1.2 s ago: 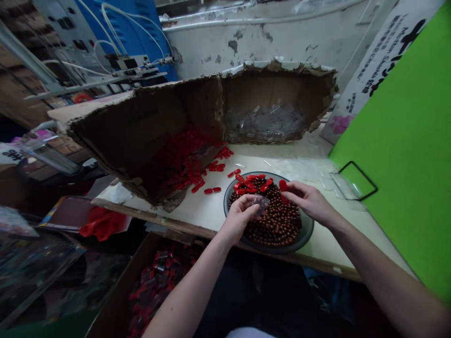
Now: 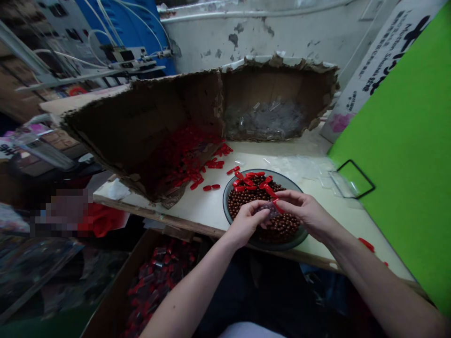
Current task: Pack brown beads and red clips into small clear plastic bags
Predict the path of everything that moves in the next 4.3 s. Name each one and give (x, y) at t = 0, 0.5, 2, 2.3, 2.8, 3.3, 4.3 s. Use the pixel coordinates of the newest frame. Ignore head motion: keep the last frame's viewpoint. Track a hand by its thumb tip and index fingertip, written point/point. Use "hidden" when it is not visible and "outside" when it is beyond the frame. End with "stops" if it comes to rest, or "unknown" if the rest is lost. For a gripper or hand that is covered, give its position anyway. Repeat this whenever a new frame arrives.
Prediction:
left hand: (273, 211)/(275, 207) (273, 211)/(277, 204) (271, 216)/(273, 211) (271, 225)/(268, 206) (272, 222)/(272, 203) (274, 219)/(267, 202) (273, 212)/(268, 197)

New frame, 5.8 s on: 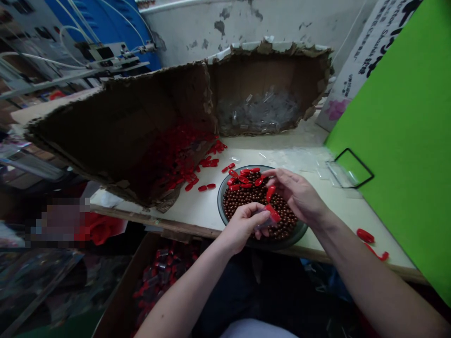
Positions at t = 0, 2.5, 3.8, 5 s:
right hand: (276, 170)/(264, 175) (302, 181)/(301, 182) (265, 206)/(261, 207) (268, 201)/(264, 192)

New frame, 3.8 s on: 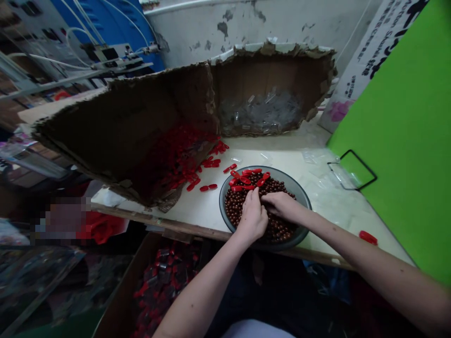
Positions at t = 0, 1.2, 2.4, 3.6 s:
small clear plastic container: hidden (267, 196) (244, 187) (259, 205)
red plastic clip cap: hidden hidden (261, 180) (270, 205)
left hand: (263, 207)/(260, 187) (255, 206)/(259, 192) (246, 193)/(247, 183) (265, 206)/(268, 205)
right hand: (267, 207)/(263, 208) (270, 202)/(267, 193) (264, 181)/(260, 180) (265, 201)/(266, 199)

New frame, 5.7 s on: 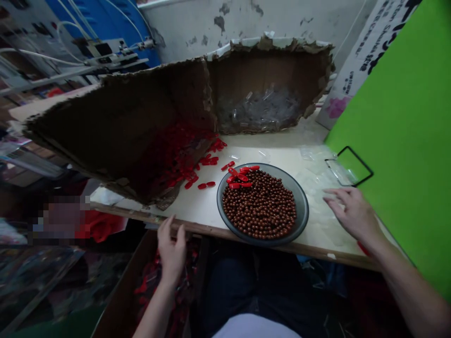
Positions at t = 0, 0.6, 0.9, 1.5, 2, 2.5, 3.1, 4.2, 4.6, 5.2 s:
small clear plastic container: hidden hidden hidden (262, 190) (260, 198) (248, 194) (229, 189) (251, 199) (252, 199) (245, 204)
red plastic clip cap: hidden hidden hidden hidden hidden hidden (241, 175) (259, 193) (262, 195) (255, 199)
left hand: (183, 227)/(177, 217) (250, 208)/(249, 200) (247, 208)/(250, 200) (256, 200)/(258, 188) (261, 200)/(262, 197) (248, 202)/(247, 191) (230, 193)/(228, 187) (253, 194)/(253, 192) (254, 198)/(256, 195) (254, 201)/(252, 200)
right hand: (322, 199)/(319, 193) (267, 197)/(264, 202) (261, 204)/(257, 203) (263, 197)/(263, 187) (265, 202)/(264, 195) (267, 187)/(263, 186) (241, 181)/(242, 177) (274, 207)/(260, 188) (275, 213)/(262, 191) (271, 216)/(257, 195)

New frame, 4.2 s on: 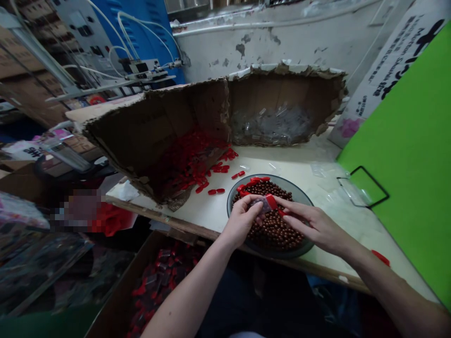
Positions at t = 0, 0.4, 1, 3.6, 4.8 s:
small clear plastic container: hidden hidden hidden (284, 203) (274, 204)
left hand: (265, 202)/(265, 200) (266, 205)/(268, 203) (267, 208)/(264, 208) (201, 211)/(195, 199) (277, 215)/(272, 199)
right hand: (285, 217)/(272, 197) (287, 223)/(274, 200) (282, 225)/(269, 203) (289, 204)/(284, 204) (284, 199)/(275, 195)

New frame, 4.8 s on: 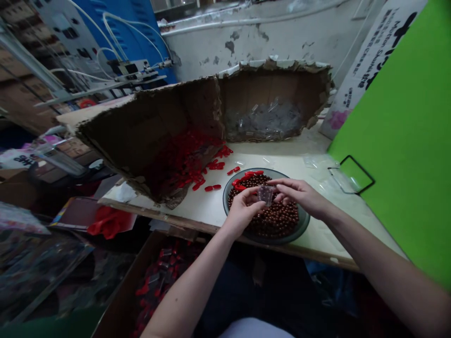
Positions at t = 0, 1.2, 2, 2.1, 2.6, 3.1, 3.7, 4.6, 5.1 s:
small clear plastic container: (266, 194) (259, 193) (260, 197) (255, 196) (236, 189) (227, 189) (247, 193) (256, 201) (262, 187)
red plastic clip cap: hidden hidden hidden hidden (251, 190) (238, 188) (257, 182) (261, 194) (267, 177)
left hand: (269, 204)/(264, 190) (260, 201)/(260, 189) (257, 200)/(260, 194) (254, 200)/(256, 193) (235, 189)/(233, 188) (227, 189)/(226, 188) (247, 194)/(247, 189) (261, 201)/(263, 194) (267, 184)/(269, 182)
right hand: (274, 188)/(267, 186) (266, 193)/(263, 188) (270, 198)/(272, 197) (271, 197)/(273, 196) (260, 186)/(256, 186) (239, 190)/(240, 187) (259, 187)/(255, 179) (268, 201)/(259, 184) (275, 188)/(263, 172)

